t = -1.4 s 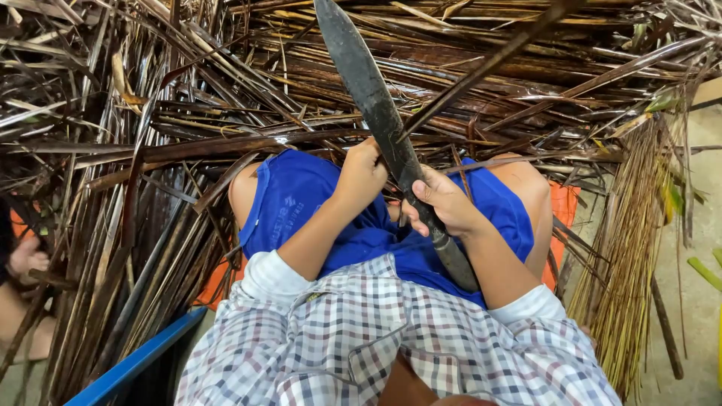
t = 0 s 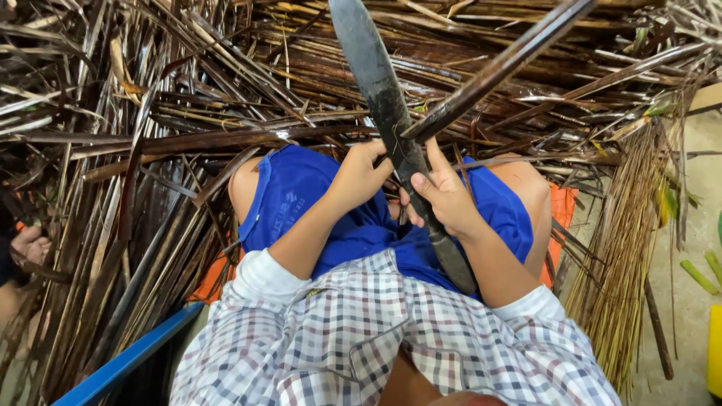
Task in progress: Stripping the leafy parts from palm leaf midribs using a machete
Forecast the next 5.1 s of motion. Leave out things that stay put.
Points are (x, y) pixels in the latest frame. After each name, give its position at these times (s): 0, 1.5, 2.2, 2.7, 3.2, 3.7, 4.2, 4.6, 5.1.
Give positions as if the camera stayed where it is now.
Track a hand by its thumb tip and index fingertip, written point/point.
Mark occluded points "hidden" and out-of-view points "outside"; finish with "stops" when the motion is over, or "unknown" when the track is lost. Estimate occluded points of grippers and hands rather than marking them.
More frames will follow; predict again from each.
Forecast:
machete with dark blade: (397, 138) (504, 114) (569, 93) (536, 138) (466, 136) (393, 169) (377, 132) (372, 130) (379, 135)
brown palm leaflet with midrib: (496, 70) (411, 121) (332, 119) (261, 30) (233, 11) (328, 7) (499, 43) (532, 90) (495, 63)
left hand: (397, 155)/(409, 148) (213, 172)/(218, 169) (103, 195)/(119, 165) (257, 157)/(260, 143) (286, 128)/(284, 109) (323, 115)/(324, 99) (359, 131)/(368, 128) (352, 136)/(363, 135) (366, 148)/(381, 150)
right hand: (415, 175)/(425, 127) (498, 122)/(522, 103) (566, 88)/(577, 71) (533, 133)/(537, 123) (461, 175)/(454, 172) (423, 207)/(407, 183) (404, 175)/(403, 112) (401, 176)/(394, 115) (403, 186)/(402, 122)

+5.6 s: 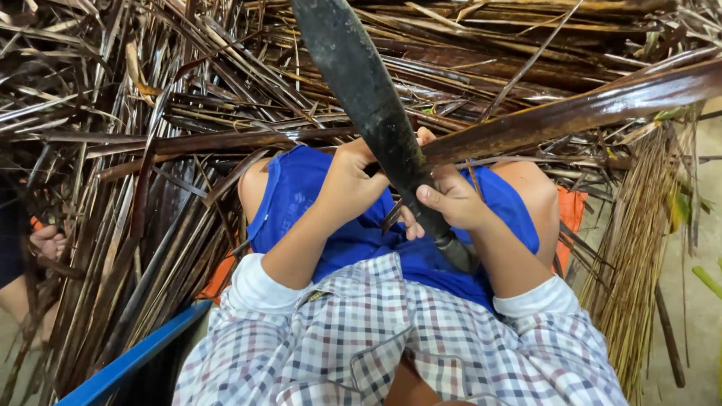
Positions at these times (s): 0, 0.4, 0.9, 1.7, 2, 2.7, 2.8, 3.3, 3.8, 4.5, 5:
machete with dark blade: (389, 138) (382, 145) (429, 132) (487, 125) (497, 119) (528, 111) (542, 110) (599, 125) (536, 112) (382, 139) (384, 137)
brown palm leaflet with midrib: (553, 122) (547, 128) (549, 107) (534, 105) (519, 112) (393, 130) (392, 129) (59, 129) (366, 62) (493, 72) (487, 83)
left hand: (400, 162)/(407, 166) (395, 162)/(399, 168) (390, 168)/(400, 165) (346, 168)/(356, 164) (316, 173)/(324, 175) (220, 166)/(224, 169) (202, 169)/(207, 171) (30, 184)/(33, 181) (357, 121)/(358, 90) (394, 155)/(403, 155) (406, 160)/(402, 158)
right hand: (418, 190)/(398, 151) (416, 198)/(409, 144) (441, 178)/(432, 146) (487, 140)/(489, 112) (497, 134)/(506, 102) (524, 119)/(536, 103) (540, 115)/(553, 98) (591, 126)/(638, 118) (509, 155)/(536, 116) (414, 191)/(423, 134) (417, 190)/(420, 142)

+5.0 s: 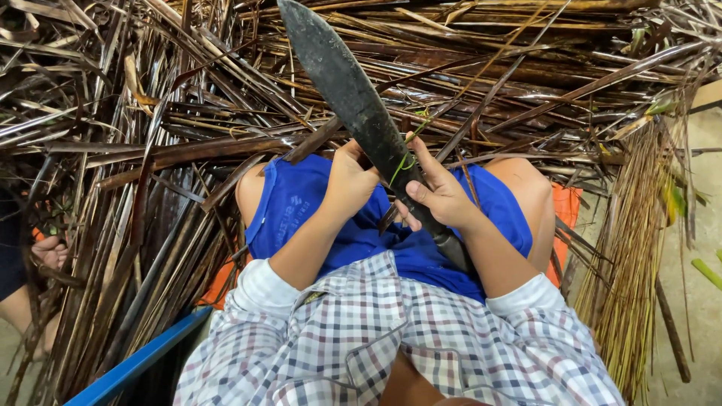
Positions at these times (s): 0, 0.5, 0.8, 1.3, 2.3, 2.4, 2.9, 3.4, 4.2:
machete with dark blade: (377, 138) (424, 128) (423, 123) (409, 129) (437, 122) (449, 121) (469, 121) (493, 115) (507, 120)
brown palm leaflet with midrib: (474, 81) (495, 82) (500, 76) (512, 87) (501, 105) (490, 121) (435, 145) (392, 137) (335, 134)
left hand: (398, 160)/(395, 157) (385, 173)/(384, 166) (403, 165)/(404, 141) (394, 145)/(403, 147) (372, 153)/(370, 153) (360, 155)/(359, 154) (320, 160)/(321, 162) (257, 156)/(261, 159) (149, 168)/(162, 166)
right hand: (411, 188)/(412, 141) (434, 170)/(444, 114) (433, 171)/(444, 115) (427, 176)/(435, 127) (446, 165)/(458, 114) (453, 160)/(469, 107) (469, 154)/(491, 105) (492, 147)/(517, 102) (500, 150)/(530, 105)

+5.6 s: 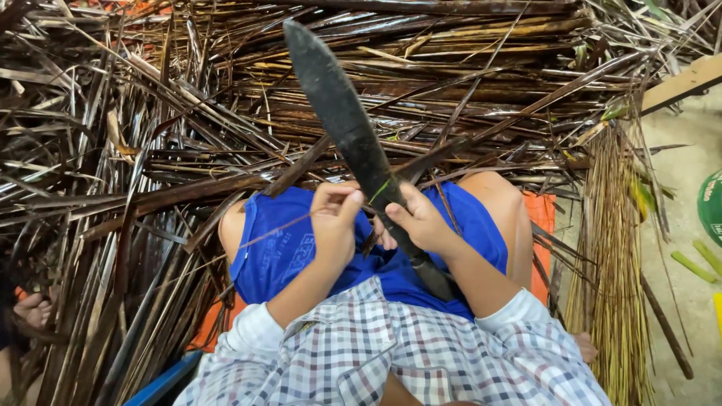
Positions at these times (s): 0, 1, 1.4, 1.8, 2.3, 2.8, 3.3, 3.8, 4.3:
machete with dark blade: (364, 158) (401, 148) (357, 168) (394, 151) (386, 157) (374, 157) (421, 142) (339, 181) (422, 144)
brown palm leaflet with midrib: (350, 201) (380, 179) (365, 173) (368, 186) (365, 183) (359, 190) (306, 163) (320, 182) (269, 168)
left hand: (360, 192)/(350, 193) (362, 190)/(373, 184) (354, 190)/(369, 194) (352, 196)/(362, 201) (370, 192)/(373, 174) (360, 191)/(365, 187) (282, 176)/(290, 172) (316, 187)/(330, 189) (259, 185)/(262, 181)
right hand: (385, 207)/(374, 193) (410, 191)/(420, 139) (384, 214)/(381, 164) (409, 197)/(414, 146) (401, 206)/(406, 155) (393, 208)/(396, 158) (423, 182)/(436, 132) (368, 224)/(362, 174) (425, 169)/(425, 137)

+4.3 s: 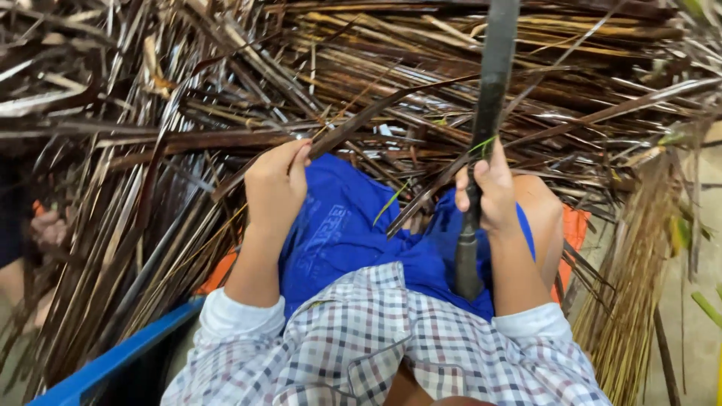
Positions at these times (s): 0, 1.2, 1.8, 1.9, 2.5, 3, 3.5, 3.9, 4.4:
machete with dark blade: (484, 135) (372, 171) (458, 145) (424, 151) (359, 181) (462, 142) (430, 190) stops
brown palm leaflet with midrib: (322, 130) (338, 167) (336, 169) (345, 169) (336, 184) (331, 170) (338, 172) (403, 193) (620, 242)
left hand: (308, 146)/(312, 143) (341, 164)/(350, 170) (332, 174)/(341, 173) (340, 174)/(350, 173) (341, 175)/(353, 187) (323, 175)/(332, 176) (338, 175)/(341, 174) (401, 197)/(400, 204) (413, 178)/(428, 176)
right hand: (479, 161)/(485, 128) (394, 214)/(386, 167) (454, 182)/(452, 145) (429, 199)/(423, 159) (385, 216)/(375, 173) (459, 159)/(459, 132) (425, 187)/(440, 156) (521, 175)/(511, 140) (629, 241)/(626, 225)

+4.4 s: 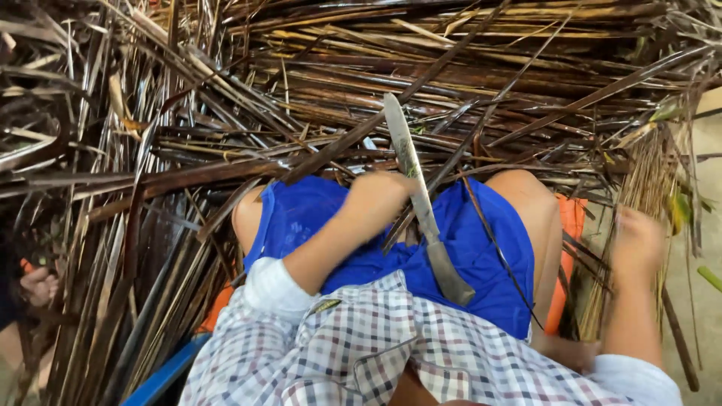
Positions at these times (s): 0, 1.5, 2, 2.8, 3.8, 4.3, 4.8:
dark brown palm leaflet: hidden hidden hidden (479, 10) (357, 75) (264, 79) (232, 95)
left hand: (397, 197)/(413, 193) (344, 132)/(348, 134) (344, 132)/(347, 131) (349, 131)/(353, 128) (375, 155)/(370, 149) (351, 145)/(328, 124) (326, 121)/(306, 101)
right hand: (627, 229)/(622, 214) (415, 138)/(420, 151) (461, 88)/(455, 84) (473, 16)/(475, 14) (391, 103)/(414, 55) unknown

